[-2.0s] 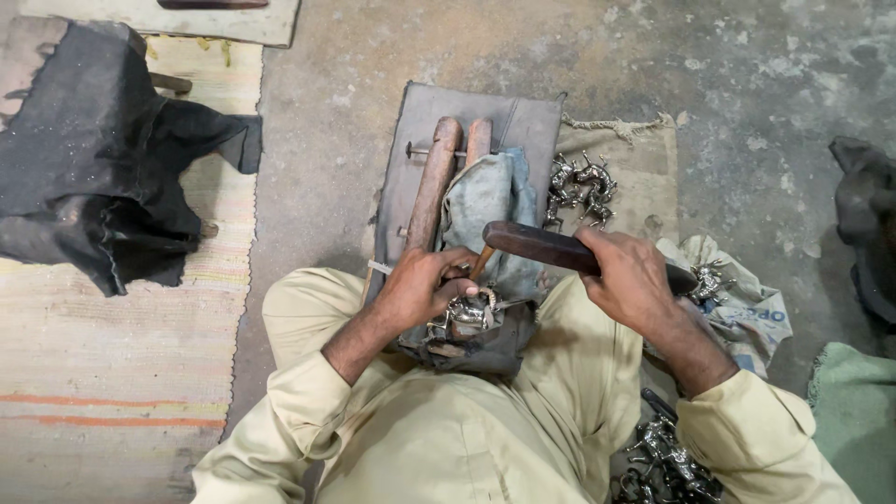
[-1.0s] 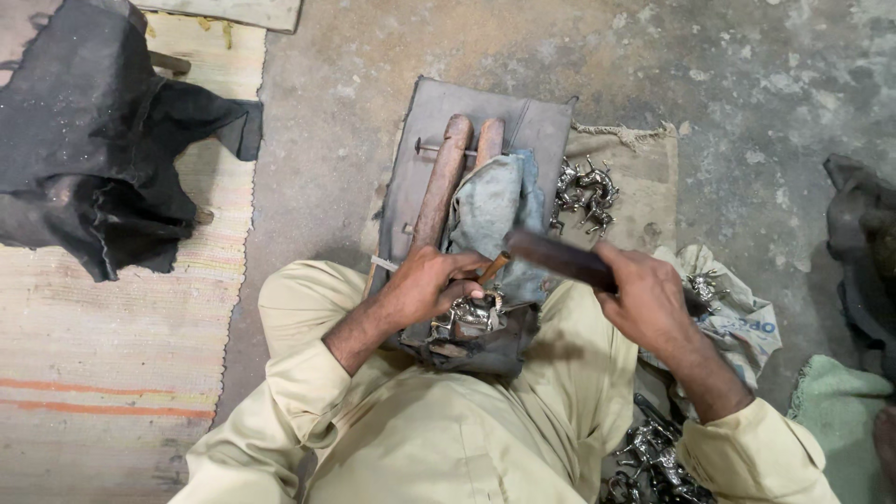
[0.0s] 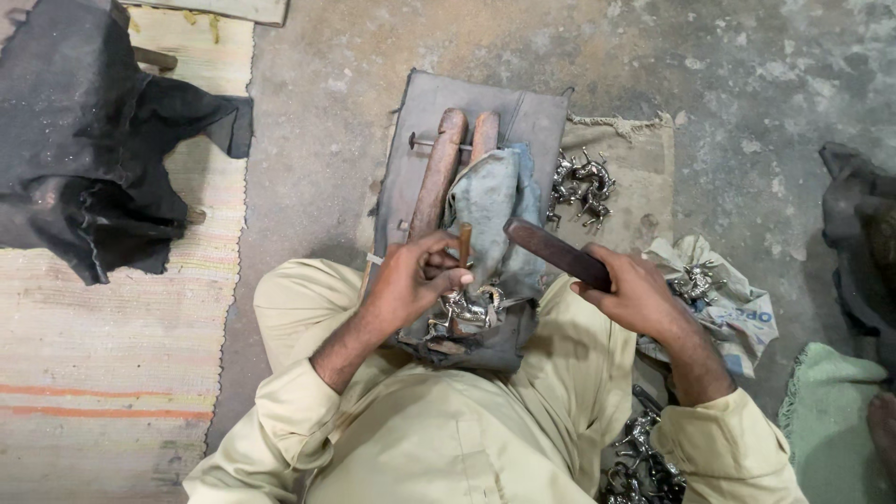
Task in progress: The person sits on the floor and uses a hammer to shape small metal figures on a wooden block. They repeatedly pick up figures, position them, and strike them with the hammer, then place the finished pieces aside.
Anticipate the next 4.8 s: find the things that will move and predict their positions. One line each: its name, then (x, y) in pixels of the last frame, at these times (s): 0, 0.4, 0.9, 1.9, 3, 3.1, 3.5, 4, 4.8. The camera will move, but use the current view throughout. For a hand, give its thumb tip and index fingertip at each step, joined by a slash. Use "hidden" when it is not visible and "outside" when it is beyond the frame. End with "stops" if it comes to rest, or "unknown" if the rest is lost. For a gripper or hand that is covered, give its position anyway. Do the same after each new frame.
dark wooden mallet stick: (585, 267) (585, 246) (598, 260) (594, 242) (555, 330) (551, 343) (582, 338) (581, 326) (599, 323)
small rusty chisel: (463, 252) (482, 272) (485, 274) (486, 271) (487, 281) (492, 289) (490, 298) (484, 295) (483, 291)
left hand: (469, 277)/(462, 252) (480, 294)/(477, 267) (485, 296)/(480, 268) (480, 290)/(480, 266) (471, 302)/(488, 266) (470, 309)/(496, 279) (467, 313)/(495, 290) (464, 306)/(491, 286) (460, 303)/(489, 283)
right hand: (577, 289)/(587, 269) (568, 267)/(581, 244) (589, 267)/(591, 241) (592, 272)/(593, 244) (533, 349)/(539, 330) (526, 359)/(534, 341) (553, 344)/(570, 326) (553, 331)/(571, 313) (566, 334)/(586, 312)

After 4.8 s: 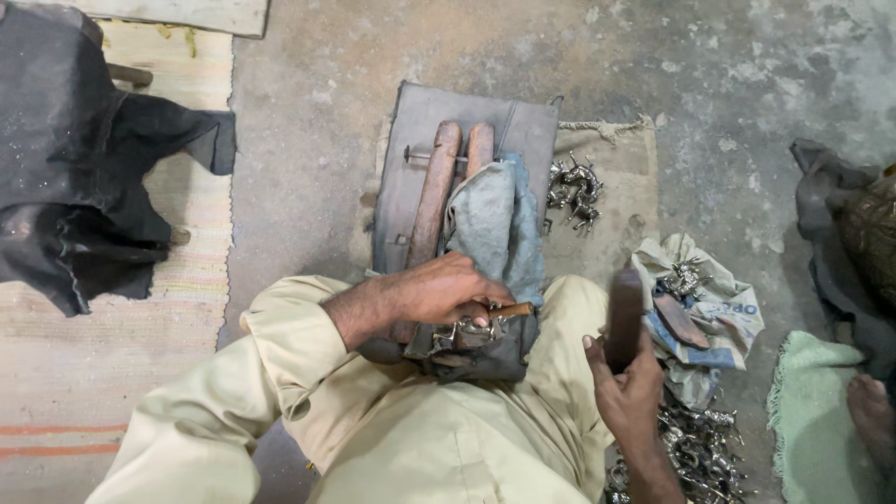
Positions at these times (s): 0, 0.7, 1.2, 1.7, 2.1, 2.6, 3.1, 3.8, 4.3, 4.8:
dark wooden mallet stick: (623, 336) (603, 345) (587, 347) (600, 342) (600, 353) (582, 347) (602, 352) (573, 288) (577, 233) (613, 241)
small rusty chisel: (507, 311) (507, 311) (506, 301) (509, 306) (501, 281) (468, 285) (495, 313) (486, 311) (486, 307) (470, 308)
left hand: (484, 324)/(512, 303) (487, 323)/(514, 303) (488, 318)/(511, 294) (489, 320)/(509, 296) (491, 301)/(503, 272) (479, 308)/(467, 284) (512, 329)/(495, 303) (510, 327)/(487, 309) (507, 323)/(485, 309) (496, 320)/(474, 304)
right hand: (589, 349)/(608, 325) (590, 353)/(605, 331) (583, 361)/(595, 338) (591, 353)/(602, 323) (586, 366)/(594, 339) (550, 344)/(552, 336) (575, 357)/(575, 341) (566, 307)/(568, 279) (577, 250)/(552, 226) (599, 261)/(572, 239)

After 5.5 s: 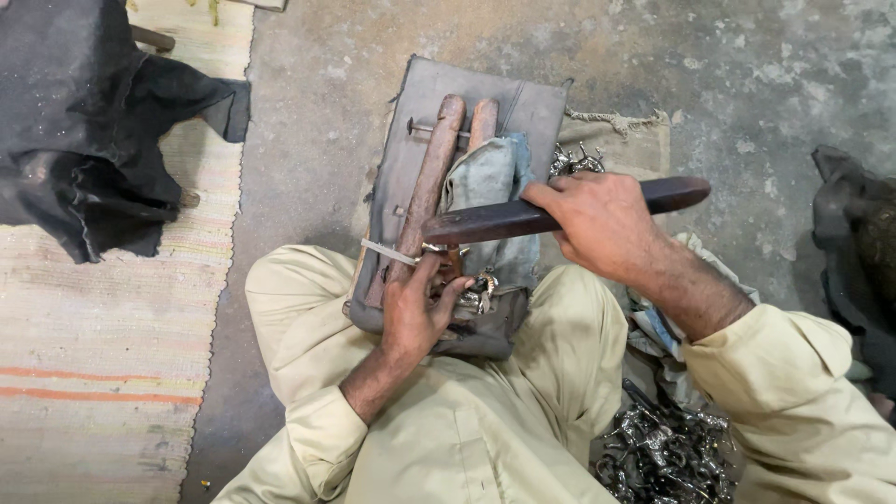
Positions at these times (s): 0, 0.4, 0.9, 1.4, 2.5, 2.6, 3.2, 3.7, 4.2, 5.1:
dark wooden mallet stick: (567, 211) (573, 204) (573, 193) (572, 200) (564, 221) (563, 222) (597, 231) (559, 224) (549, 177) (527, 161)
left hand: (468, 279)/(450, 257) (466, 279)/(448, 260) (466, 281)/(450, 258) (465, 280)/(452, 255) (461, 288)/(453, 274) (462, 288)/(453, 275) (455, 292)/(454, 276) (466, 278)/(447, 262) (464, 273)/(444, 260) (460, 264)/(437, 254)
right hand: (562, 227)/(539, 198) (571, 216)/(545, 193) (573, 215)/(555, 184) (579, 225)/(559, 196) (557, 233)/(551, 202) (567, 235)/(550, 210) (584, 243)/(564, 220) (554, 243)/(541, 213) (548, 192)/(520, 177) (541, 189)/(517, 167)

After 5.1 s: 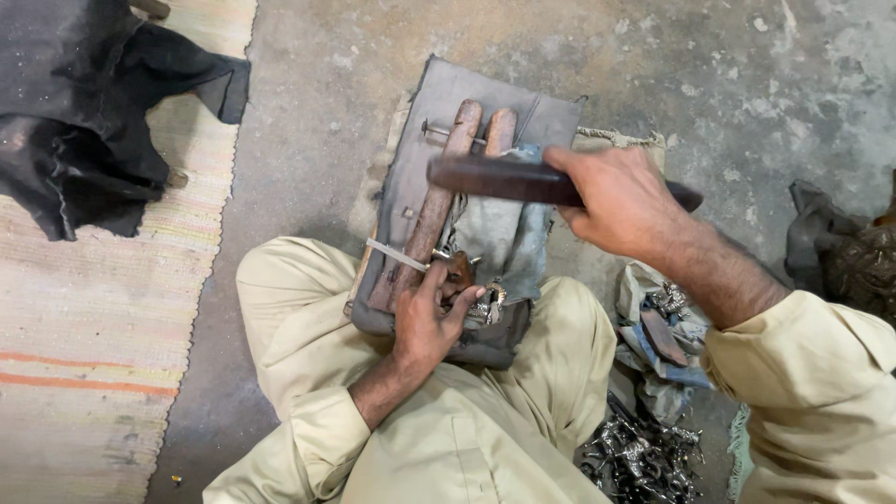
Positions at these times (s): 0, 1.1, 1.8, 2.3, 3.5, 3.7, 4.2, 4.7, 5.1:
dark wooden mallet stick: (563, 186) (570, 204) (579, 311) (583, 324) hidden hidden hidden hidden hidden
small rusty chisel: (459, 273) (418, 251) (455, 281) hidden (337, 280) (333, 295) (331, 313) (314, 325) (339, 321)
left hand: (482, 284)/(459, 272) (444, 264)/(430, 250) (497, 287)/(508, 283) (508, 483)/(481, 449) (340, 281)/(357, 256) (341, 289)/(342, 276) (339, 313)/(345, 290) (333, 320)/(331, 302) (343, 319)/(353, 290)
right hand: (574, 216)/(552, 191) (575, 231)/(576, 208) (550, 300)/(558, 308) (557, 307)/(564, 316) (524, 289)/(530, 264) (513, 292)/(521, 262) (515, 279)/(516, 272) (523, 264)/(531, 241) (536, 245)/(532, 223)

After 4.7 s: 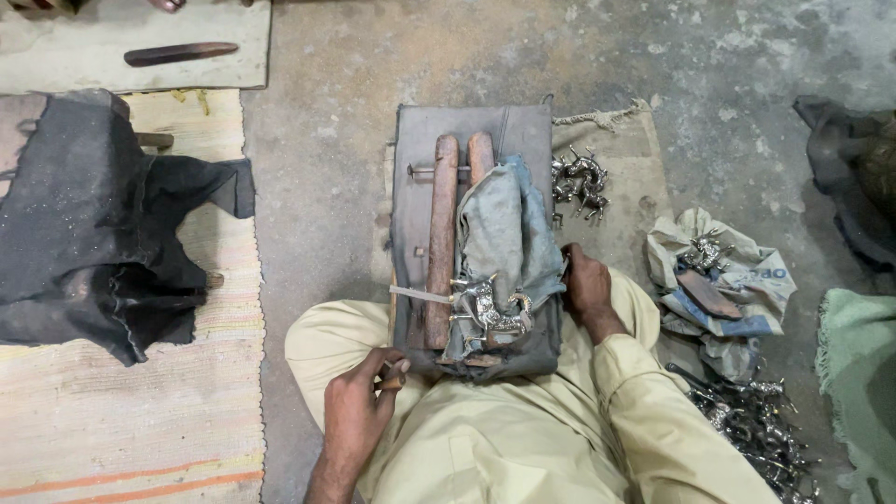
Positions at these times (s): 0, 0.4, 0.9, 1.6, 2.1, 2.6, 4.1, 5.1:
small rusty chisel: (389, 379) (410, 369) (454, 304) (508, 352) (460, 336) (415, 309) (435, 280) (413, 288)
shiny metal animal figure: (489, 308) (489, 308) (489, 308) (496, 274) (490, 276) (464, 278) (490, 278) (491, 276)
thin grey strap: (423, 295) (423, 295) (423, 295) (461, 310) (480, 318) (473, 308) (507, 301) (503, 306)
left hand: (404, 370)/(398, 354) (413, 366)/(414, 338) (452, 315)/(456, 279) (512, 356)/(499, 344) (475, 321)/(461, 299) (441, 289)/(439, 304) (474, 267)/(471, 257) (467, 277)/(457, 270)
right hand: (562, 266)/(563, 242) (569, 245)/(559, 225) (527, 288)/(530, 284) (505, 289)/(509, 283) (501, 309)/(489, 282) (461, 325)/(475, 246) (481, 325)/(504, 253) (488, 321)/(508, 253)

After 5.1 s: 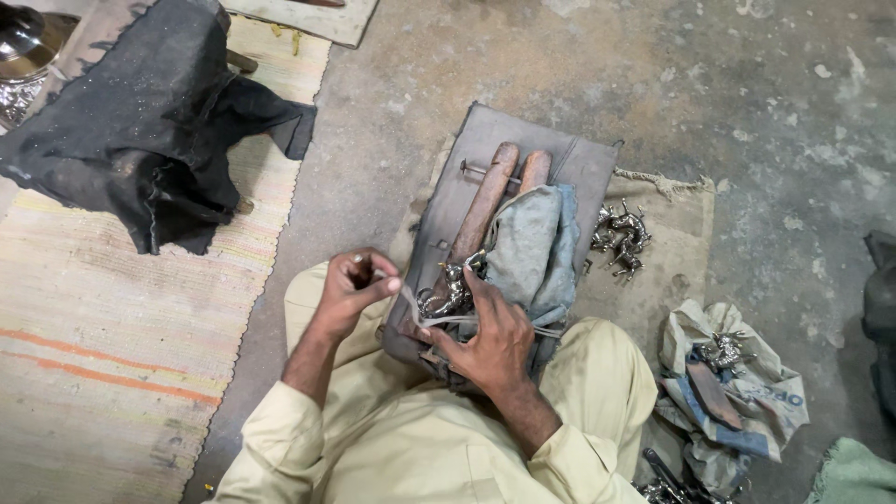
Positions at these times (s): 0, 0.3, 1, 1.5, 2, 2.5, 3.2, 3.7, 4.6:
small rusty chisel: (357, 266) (347, 254) (406, 282) (371, 273) (384, 282) (393, 278) (412, 266) (395, 297) (417, 298)
thin grey strap: (445, 319) (439, 301) (487, 323) (483, 321) (474, 319) (479, 317) (488, 322) (482, 321) (495, 323)
left hand: (416, 275)/(410, 265) (399, 266)/(397, 255) (435, 319)/(428, 274) (409, 279)/(414, 270) (404, 295)/(403, 280) (405, 282)/(405, 278) (432, 263)/(434, 260) (426, 298)/(423, 293) (433, 310)/(429, 294)
right hand: (427, 331)/(470, 268) (433, 323)/(465, 280) (560, 367)/(560, 365) (570, 364)/(567, 353) (561, 356)/(561, 341) (545, 344)/(544, 337) (562, 325)/(554, 312) (541, 314)/(534, 302) (573, 311)/(571, 305)

